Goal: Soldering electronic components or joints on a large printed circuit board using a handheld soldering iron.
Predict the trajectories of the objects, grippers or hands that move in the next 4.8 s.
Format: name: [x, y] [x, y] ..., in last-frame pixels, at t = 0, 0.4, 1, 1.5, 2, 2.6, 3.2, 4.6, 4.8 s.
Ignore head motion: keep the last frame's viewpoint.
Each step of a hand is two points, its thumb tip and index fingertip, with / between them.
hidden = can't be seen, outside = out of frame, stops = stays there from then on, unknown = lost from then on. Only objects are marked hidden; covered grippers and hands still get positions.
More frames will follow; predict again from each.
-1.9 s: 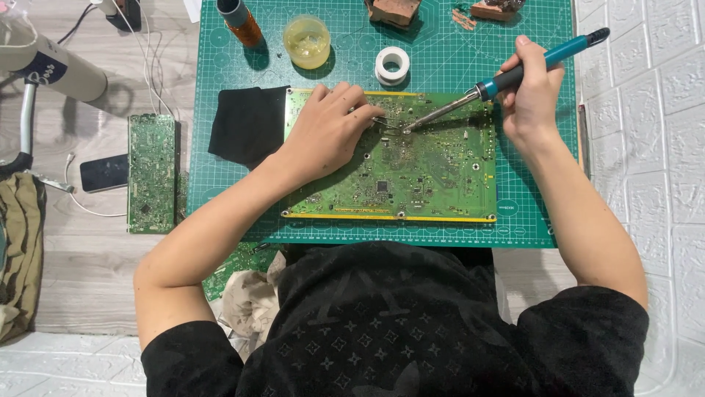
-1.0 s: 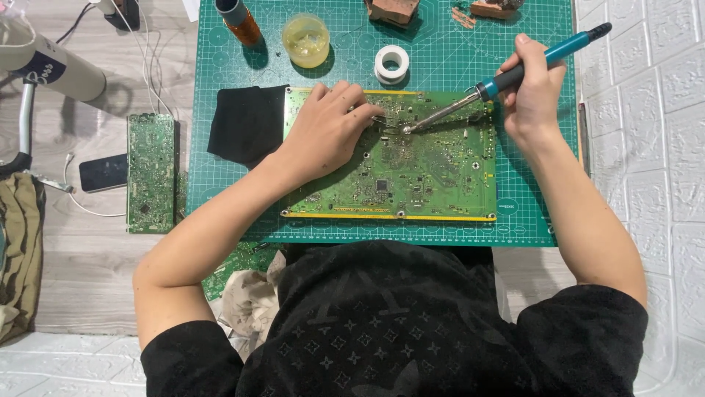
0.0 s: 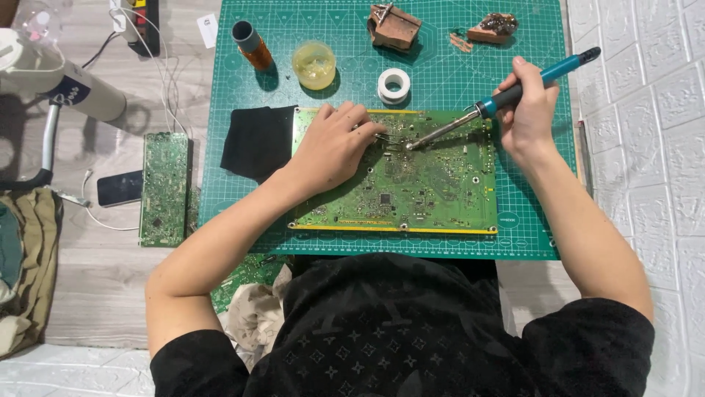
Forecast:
teal and black soldering iron: [501, 100] [503, 101] [515, 96] [521, 93] [517, 92] stops
right hand: [521, 60]/[511, 86] [527, 60]/[518, 85] [547, 56]/[532, 83] [555, 55]/[539, 82] [549, 54]/[535, 81] [550, 54]/[534, 81] [550, 53]/[535, 80] [548, 52]/[532, 79] [544, 52]/[530, 80]

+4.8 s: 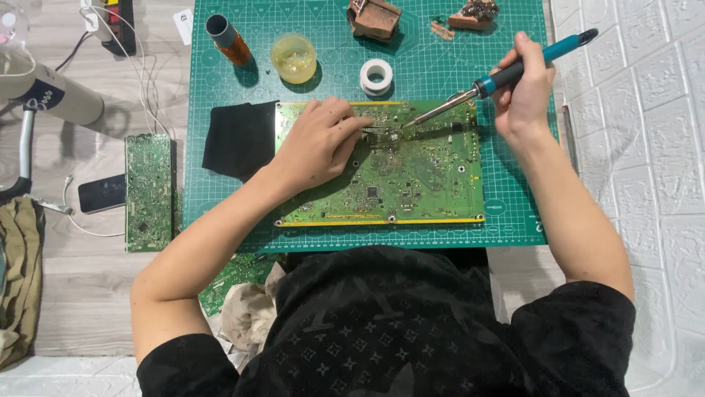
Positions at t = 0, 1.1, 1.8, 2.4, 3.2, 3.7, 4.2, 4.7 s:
teal and black soldering iron: [498, 81] [493, 82] [485, 86] [486, 85] [487, 85] [489, 84] [496, 78] [489, 47]
metal tweezers: [367, 130] [356, 126] [360, 126] [359, 128] stops
left hand: [357, 132]/[369, 119] [357, 126]/[355, 116] [353, 129]/[351, 123] [357, 130]/[353, 121] [352, 132]/[354, 119] [352, 130]/[352, 123] [351, 133]/[352, 114] [358, 130]/[356, 117]
right hand: [525, 36]/[513, 65] [519, 38]/[507, 67] [506, 43]/[494, 72] [510, 42]/[500, 70] [510, 42]/[500, 70] [512, 43]/[501, 70] [525, 39]/[512, 69] [520, 39]/[499, 40]

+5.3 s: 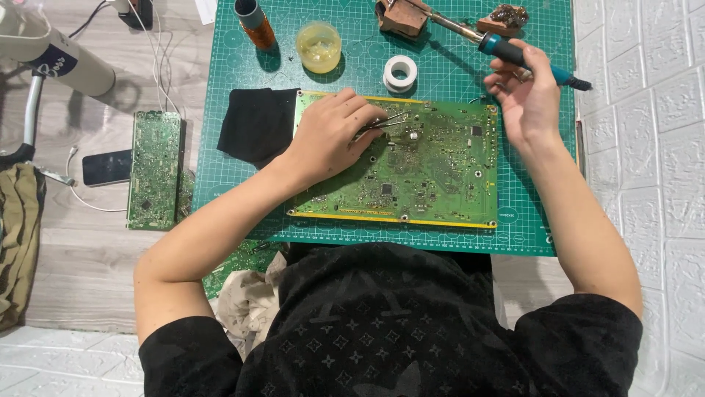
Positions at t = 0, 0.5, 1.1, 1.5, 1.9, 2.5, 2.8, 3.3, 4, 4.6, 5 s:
teal and black soldering iron: [501, 50] [529, 79] [505, 87] [507, 87] [507, 87] [509, 89] [513, 86] stops
metal tweezers: [378, 122] [384, 127] [387, 134] stops
left hand: [379, 128]/[381, 114] [380, 133]/[384, 118] [383, 136]/[387, 124] stops
right hand: [532, 52]/[514, 41] [577, 44]/[548, 67] [540, 48]/[518, 76] [543, 47]/[520, 76] [542, 48]/[519, 76] [547, 49]/[524, 77] [554, 47]/[530, 76] [554, 48]/[528, 77] [558, 47]/[532, 76] [548, 49]/[523, 79] [554, 49]/[529, 78]

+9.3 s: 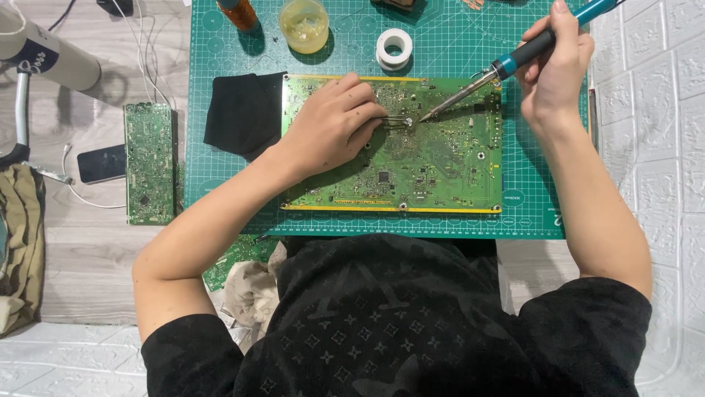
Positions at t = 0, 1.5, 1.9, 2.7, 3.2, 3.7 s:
metal tweezers: [384, 118] [400, 136] [392, 134] [383, 116] stops
left hand: [378, 118]/[380, 113] [383, 135]/[387, 135] [377, 137]/[382, 126] [376, 117]/[379, 107] [376, 120]/[381, 111] [377, 122]/[382, 113]

